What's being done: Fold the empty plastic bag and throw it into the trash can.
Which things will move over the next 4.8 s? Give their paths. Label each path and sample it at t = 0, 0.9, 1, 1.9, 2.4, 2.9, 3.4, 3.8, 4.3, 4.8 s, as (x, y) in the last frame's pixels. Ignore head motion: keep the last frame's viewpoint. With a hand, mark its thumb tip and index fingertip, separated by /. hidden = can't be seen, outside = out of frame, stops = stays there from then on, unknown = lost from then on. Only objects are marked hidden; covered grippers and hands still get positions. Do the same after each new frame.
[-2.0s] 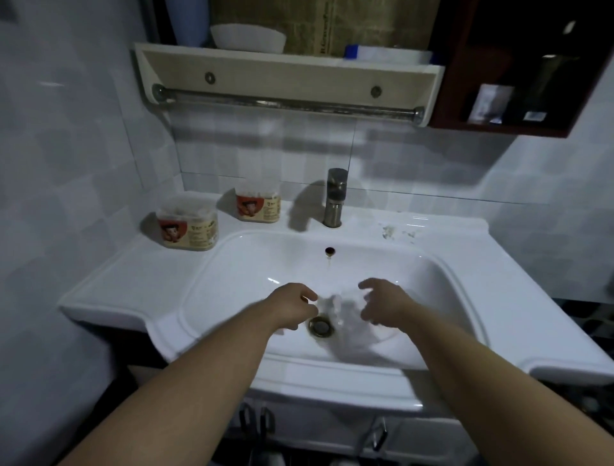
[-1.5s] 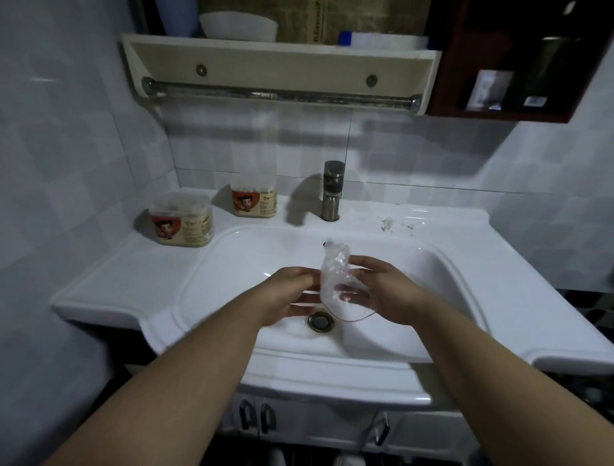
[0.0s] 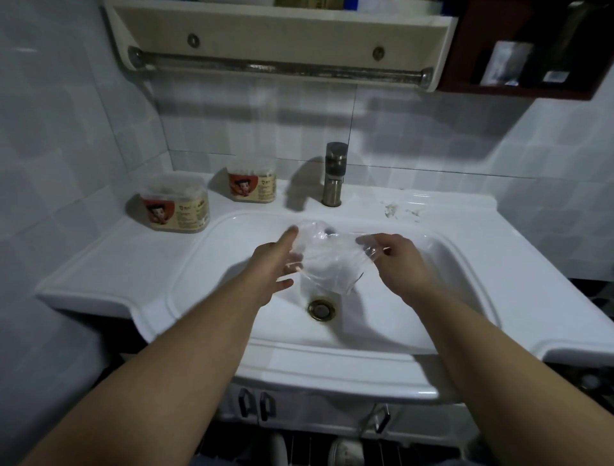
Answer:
clear plastic zip bag: (333, 258) (335, 279) (333, 271) (347, 270) (347, 259) (331, 249) (332, 262) (328, 267) (322, 276) (313, 268)
left hand: (295, 229)/(299, 249) (304, 265)/(310, 262) (307, 257)/(311, 257) (324, 254)/(327, 260) (322, 264)/(320, 257) (307, 252)/(311, 257) (307, 235)/(301, 237) (297, 236)/(298, 240) (304, 229)/(305, 232) (267, 218)/(276, 222)
right hand: (370, 242)/(358, 242) (364, 266)/(359, 260) (360, 259)/(358, 249) (387, 232)/(382, 243) (393, 234)/(388, 242) (346, 250)/(349, 254) (354, 264)/(352, 249) (364, 261)/(360, 248) (358, 246)/(363, 238) (352, 286)/(355, 283)

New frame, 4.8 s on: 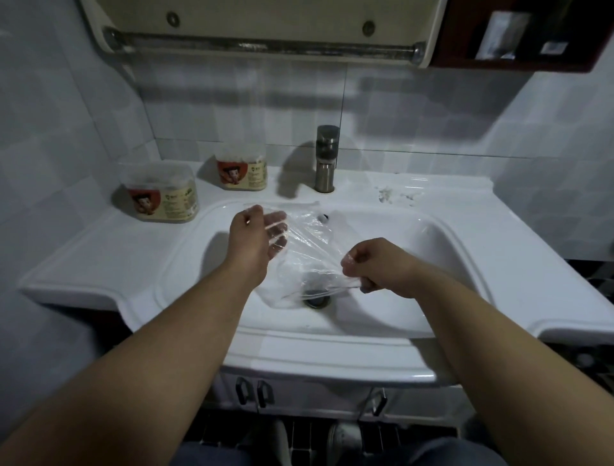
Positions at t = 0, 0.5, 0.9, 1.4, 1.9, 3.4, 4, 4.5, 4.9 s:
clear plastic zip bag: (305, 256) (326, 265) (352, 245) (324, 251) (318, 258) (327, 240) (331, 251) stops
left hand: (257, 205)/(267, 209) (305, 218)/(310, 230) (326, 251)/(320, 261) (297, 225)/(301, 230) (287, 217)/(278, 214) (305, 233)/(303, 233) (317, 246)/(313, 238) (311, 248)/(316, 254) (319, 254)/(322, 244)
right hand: (345, 273)/(348, 270) (352, 226)/(348, 235) (390, 214)/(379, 211) (338, 257)/(342, 237) (341, 247)/(342, 217) (351, 249)/(349, 239) (351, 255)/(354, 238) (323, 260)/(321, 251) (330, 249)/(329, 236)

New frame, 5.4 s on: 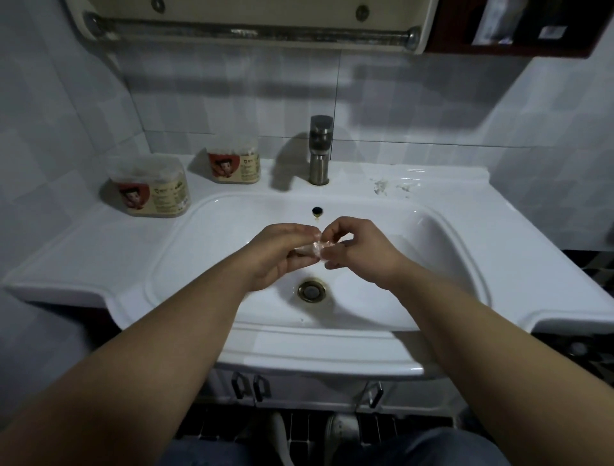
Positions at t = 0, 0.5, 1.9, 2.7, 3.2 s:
clear plastic zip bag: (316, 249) (316, 242) (609, 248) outside hidden
left hand: (317, 242)/(320, 238) (311, 240)/(307, 230) (596, 255)/(603, 239) outside (584, 395)/(574, 365)
right hand: (320, 253)/(325, 245) (323, 243)/(331, 242) outside outside (595, 417)/outside

